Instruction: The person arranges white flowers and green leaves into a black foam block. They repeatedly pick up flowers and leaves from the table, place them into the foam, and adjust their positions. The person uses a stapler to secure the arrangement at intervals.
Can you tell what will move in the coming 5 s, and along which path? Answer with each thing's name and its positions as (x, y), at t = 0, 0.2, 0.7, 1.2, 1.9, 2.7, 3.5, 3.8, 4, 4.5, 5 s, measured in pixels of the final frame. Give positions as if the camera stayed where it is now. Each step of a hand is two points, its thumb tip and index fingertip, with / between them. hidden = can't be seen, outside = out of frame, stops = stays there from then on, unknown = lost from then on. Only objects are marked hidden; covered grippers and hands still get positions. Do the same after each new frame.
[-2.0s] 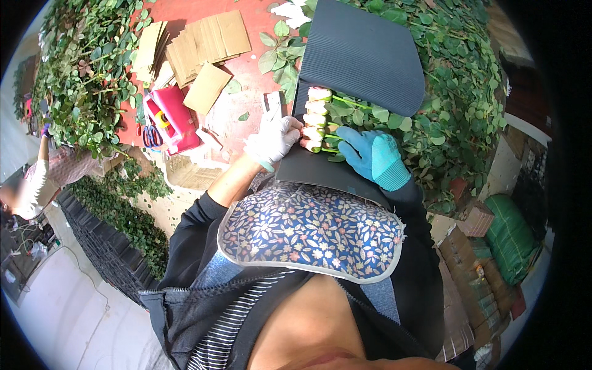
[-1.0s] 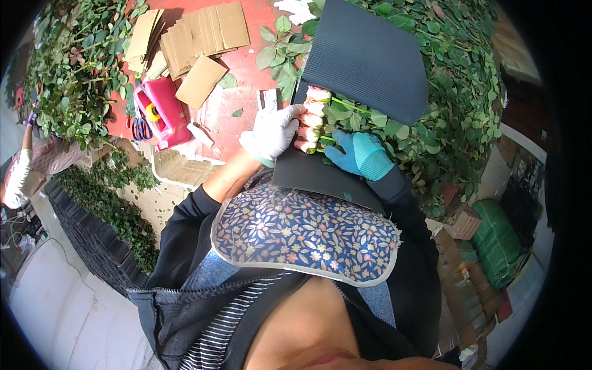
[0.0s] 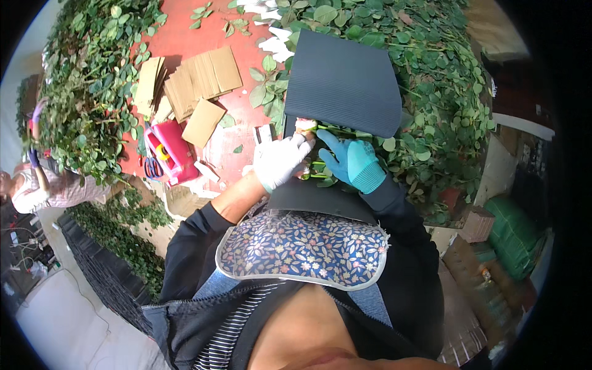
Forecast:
black corrugated wrapping sheet: (342, 83) (342, 83) (342, 83) (319, 178) (309, 164) (321, 206) stops
small brown cardboard piece: (204, 122) (204, 122) (204, 122) (204, 122) (211, 111) (307, 143) (306, 148) (308, 146) (310, 146) (315, 151) (316, 151)
pair of leafy roses: hidden hidden hidden hidden hidden hidden hidden hidden hidden (329, 73) (336, 29)
left hand: (302, 160)/(310, 145) (299, 158)/(312, 134) (293, 153)/(301, 129) (297, 145)/(304, 126) (209, 121)/(204, 116) (304, 164)/(293, 153) (298, 162)/(288, 145) (303, 164)/(306, 128) (303, 164)/(307, 133) (307, 166)/(311, 134) (309, 170)/(311, 136)
right hand: (325, 154)/(323, 134) (322, 146)/(320, 121) (395, 97)/(406, 76) (331, 140)/(325, 123) (319, 155)/(319, 123) (316, 159)/(308, 127) (318, 165)/(311, 133) (312, 166)/(312, 138) (326, 166)/(322, 142) (344, 87)/(348, 78) (362, 40)/(368, 35)

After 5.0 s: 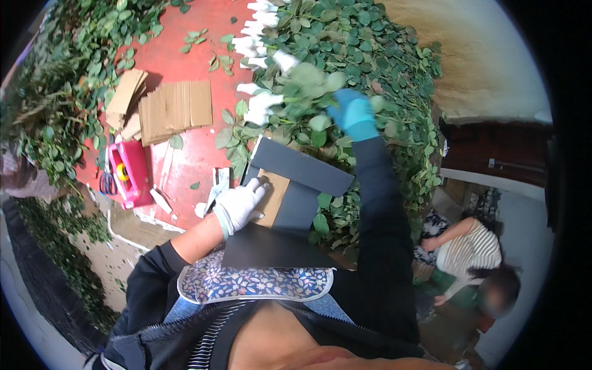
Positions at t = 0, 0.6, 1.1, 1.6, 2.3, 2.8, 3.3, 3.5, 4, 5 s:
small brown cardboard piece: (270, 199) (272, 198) (273, 199) (265, 192) (267, 186) (267, 186) (267, 186) (267, 186) (267, 186) hidden
pair of leafy roses: (310, 91) (306, 101) (497, 191) (299, 218) (292, 218) (283, 213) (285, 213) (284, 213) (284, 212) (281, 225)
bunch of three leafy roses: hidden hidden hidden hidden hidden (276, 116) (290, 106) (311, 89) (288, 108) (300, 188)
white foam net sleeves: hidden hidden hidden hidden hidden hidden (257, 105) (285, 81) (242, 76) (275, 172)
left hand: (261, 214)/(268, 184) (262, 216)/(271, 186) (263, 215)/(270, 192) (255, 197)/(263, 185) (264, 214)/(265, 175) (256, 217)/(263, 206) (259, 218)/(267, 207) (260, 218)/(266, 206) (258, 216)/(266, 202) (256, 214)/(276, 197)
right hand: (330, 105)/(336, 101) (316, 122)/(320, 108) (431, 164)/(437, 160) (314, 236)/(318, 232) (314, 225)/(323, 214) (317, 224)/(322, 200) (317, 122)/(317, 104) (336, 105)/(337, 94) (347, 132)/(345, 111) (329, 203)/(334, 198)

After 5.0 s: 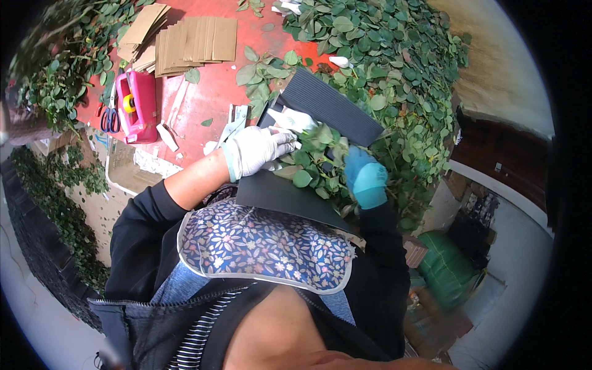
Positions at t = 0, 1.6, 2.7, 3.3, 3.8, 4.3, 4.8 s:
bunch of three leafy roses: (322, 139) (298, 140) (305, 147) stops
single rose with white net sleeve: (363, 70) (363, 70) (454, 126) (461, 281) (478, 244) (404, 118) (387, 79)
white foam net sleeves: (294, 120) (288, 123) hidden hidden hidden hidden (266, 118)
left hand: (270, 161)/(296, 144) (265, 159)/(289, 136) (248, 157)/(281, 142) (250, 153)/(282, 137) (247, 153)/(278, 132) (244, 153)/(278, 130) (258, 158)/(285, 139)
right hand: (348, 161)/(354, 157) (308, 148)/(311, 140) (451, 154)/(451, 148) (466, 283)/(463, 287) (475, 223)/(478, 219) (424, 148)/(427, 136) (405, 146)/(408, 129)

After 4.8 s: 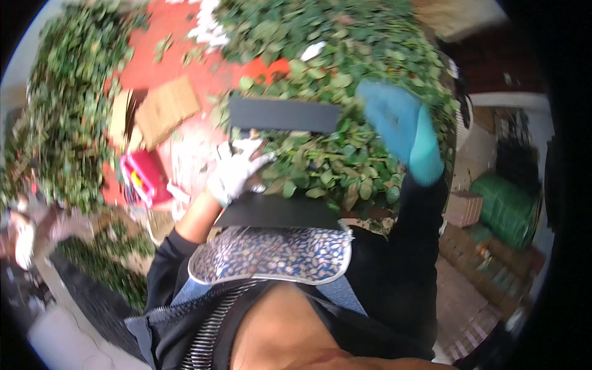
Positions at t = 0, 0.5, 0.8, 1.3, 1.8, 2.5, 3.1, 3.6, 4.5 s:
white foam net sleeves: (247, 146) (269, 147) (271, 145) (225, 157) (212, 150) (216, 144) (211, 164) (213, 196) (183, 219)
left hand: (257, 183)/(270, 157) (261, 169)/(267, 148) (256, 154)/(256, 136) (213, 152)/(211, 154) (203, 144)/(201, 139) (201, 143)/(203, 146) (202, 171)/(201, 168) (226, 197)/(221, 193) (191, 227)/(185, 225)
right hand: (371, 112)/(366, 93) (298, 154)/(292, 140) (303, 152)/(294, 142) (303, 149)/(297, 140) (298, 149)/(295, 140) (294, 157)/(290, 149) (297, 171)/(303, 168) (293, 188)/(289, 174) (298, 184)/(306, 183)

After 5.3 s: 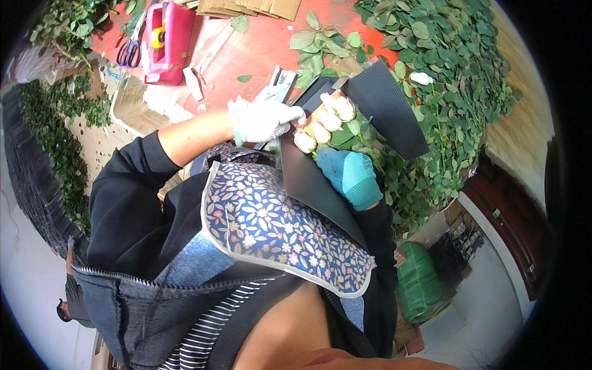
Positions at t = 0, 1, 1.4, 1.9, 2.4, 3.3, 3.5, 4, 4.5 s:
left hand: (292, 122)/(301, 125) (295, 140)/(303, 146) (295, 139)/(306, 144) (302, 141)/(322, 140) (303, 135)/(318, 131) (305, 125)/(322, 118) (301, 124)/(319, 115) (320, 122)/(338, 112) (312, 125)/(330, 110)
right hand: (321, 162)/(325, 159) (329, 156)/(333, 155) (323, 153)/(329, 154) (330, 142)/(339, 139) (351, 130)/(353, 130) (388, 153)/(397, 140) (353, 124)/(357, 115) (343, 114)/(346, 112) (371, 163)/(378, 161)

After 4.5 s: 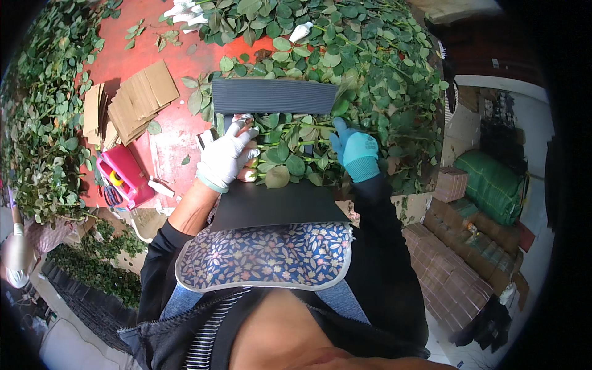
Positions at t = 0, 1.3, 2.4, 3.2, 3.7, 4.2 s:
left hand: (252, 154)/(253, 132) (210, 158)/(212, 145) (225, 147)/(229, 136) (252, 150)/(255, 144) (254, 146)/(260, 145) (254, 149)/(261, 145)
right hand: (332, 136)/(339, 127) (288, 151)/(285, 131) (263, 148)/(276, 141) (278, 161)/(280, 156) (277, 169)/(277, 166) (284, 172)/(285, 167)

